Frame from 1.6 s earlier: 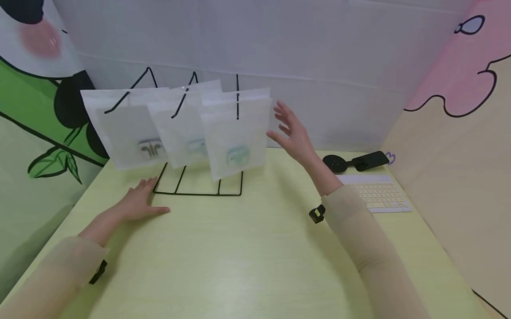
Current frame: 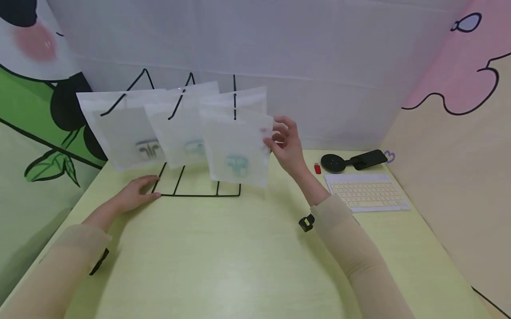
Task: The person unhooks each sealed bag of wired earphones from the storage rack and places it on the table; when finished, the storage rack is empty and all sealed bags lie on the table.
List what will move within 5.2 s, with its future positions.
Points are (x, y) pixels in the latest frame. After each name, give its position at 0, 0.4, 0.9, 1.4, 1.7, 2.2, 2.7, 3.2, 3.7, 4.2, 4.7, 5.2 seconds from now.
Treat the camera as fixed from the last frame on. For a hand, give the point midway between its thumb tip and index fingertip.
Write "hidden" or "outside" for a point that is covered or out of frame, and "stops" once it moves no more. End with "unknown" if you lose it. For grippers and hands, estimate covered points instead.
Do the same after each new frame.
white sealed bag with blue earphones: (237, 146) (241, 159) (253, 167) (283, 168) (291, 172) (294, 171) (283, 169) (278, 169) (276, 171) stops
white sealed bag with pink earphones: (236, 99) (236, 99) (236, 99) (236, 99) (236, 99) (236, 99) (236, 99) (236, 99) (236, 99) (236, 99) (236, 99) (232, 123)
right hand: (263, 131) (264, 138) (275, 145) (301, 151) (307, 155) (305, 155) (290, 154) (283, 155) (282, 159) (281, 146) (264, 127) (256, 115)

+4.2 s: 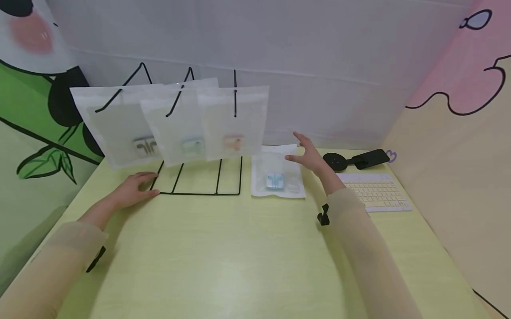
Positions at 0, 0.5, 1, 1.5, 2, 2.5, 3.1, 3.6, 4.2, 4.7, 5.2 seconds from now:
white sealed bag with pink earphones: (233, 123) (233, 123) (234, 123) (234, 129) (234, 139) (237, 153) (250, 180) (268, 210) (283, 234) (286, 247) (283, 243)
right hand: (282, 145) (265, 125) (257, 113) (249, 124) (248, 128) (253, 142) (273, 163) (286, 192) (296, 213) (295, 224) (292, 225)

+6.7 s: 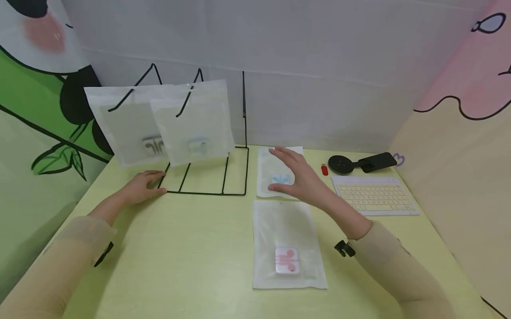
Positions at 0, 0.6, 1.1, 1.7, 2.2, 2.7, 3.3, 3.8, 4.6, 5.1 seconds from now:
white sealed bag with pale blue earphones: (192, 125) (192, 125) (192, 125) (188, 125) (194, 130) (192, 142) (185, 157) (190, 165) (217, 203) (227, 221)
right hand: (263, 169) (227, 135) (223, 115) (216, 118) (215, 125) (212, 131) (209, 143) (216, 148) (238, 183) (249, 199)

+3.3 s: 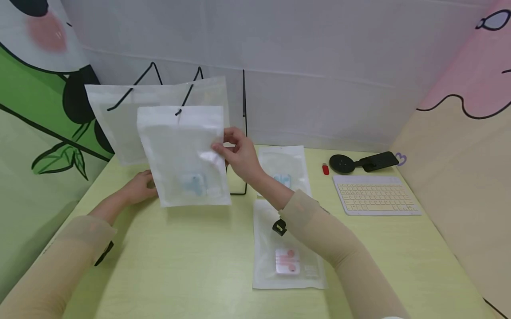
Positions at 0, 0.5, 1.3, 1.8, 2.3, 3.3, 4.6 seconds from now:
white sealed bag with pale blue earphones: (185, 156) (190, 165) (216, 202) (227, 220) (225, 234) (218, 246) (215, 242)
right hand: (209, 143) (216, 148) (238, 182) (248, 198) (243, 210) (236, 224) (236, 196)

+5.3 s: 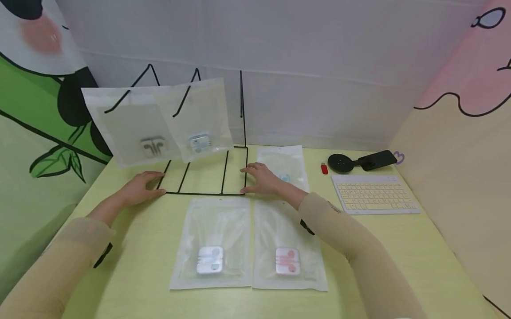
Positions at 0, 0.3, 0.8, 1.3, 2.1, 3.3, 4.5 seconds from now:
glossy sealed bag with teal earphones: (196, 120) (196, 120) (196, 120) (196, 120) (196, 120) (196, 121) (184, 145)

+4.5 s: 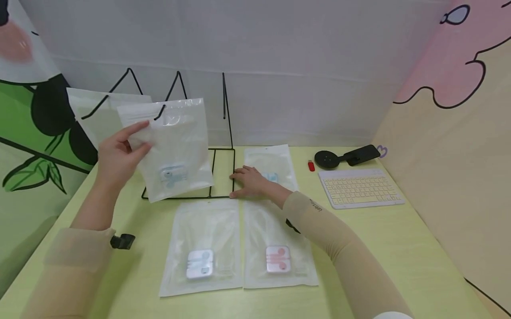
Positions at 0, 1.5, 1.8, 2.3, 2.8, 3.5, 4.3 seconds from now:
glossy sealed bag with teal earphones: (168, 149) (137, 185) (126, 197) (119, 222) (116, 242) (124, 247) (127, 255)
left hand: (144, 135) (105, 167) (96, 177) (95, 192) (102, 206) (114, 215) (115, 226)

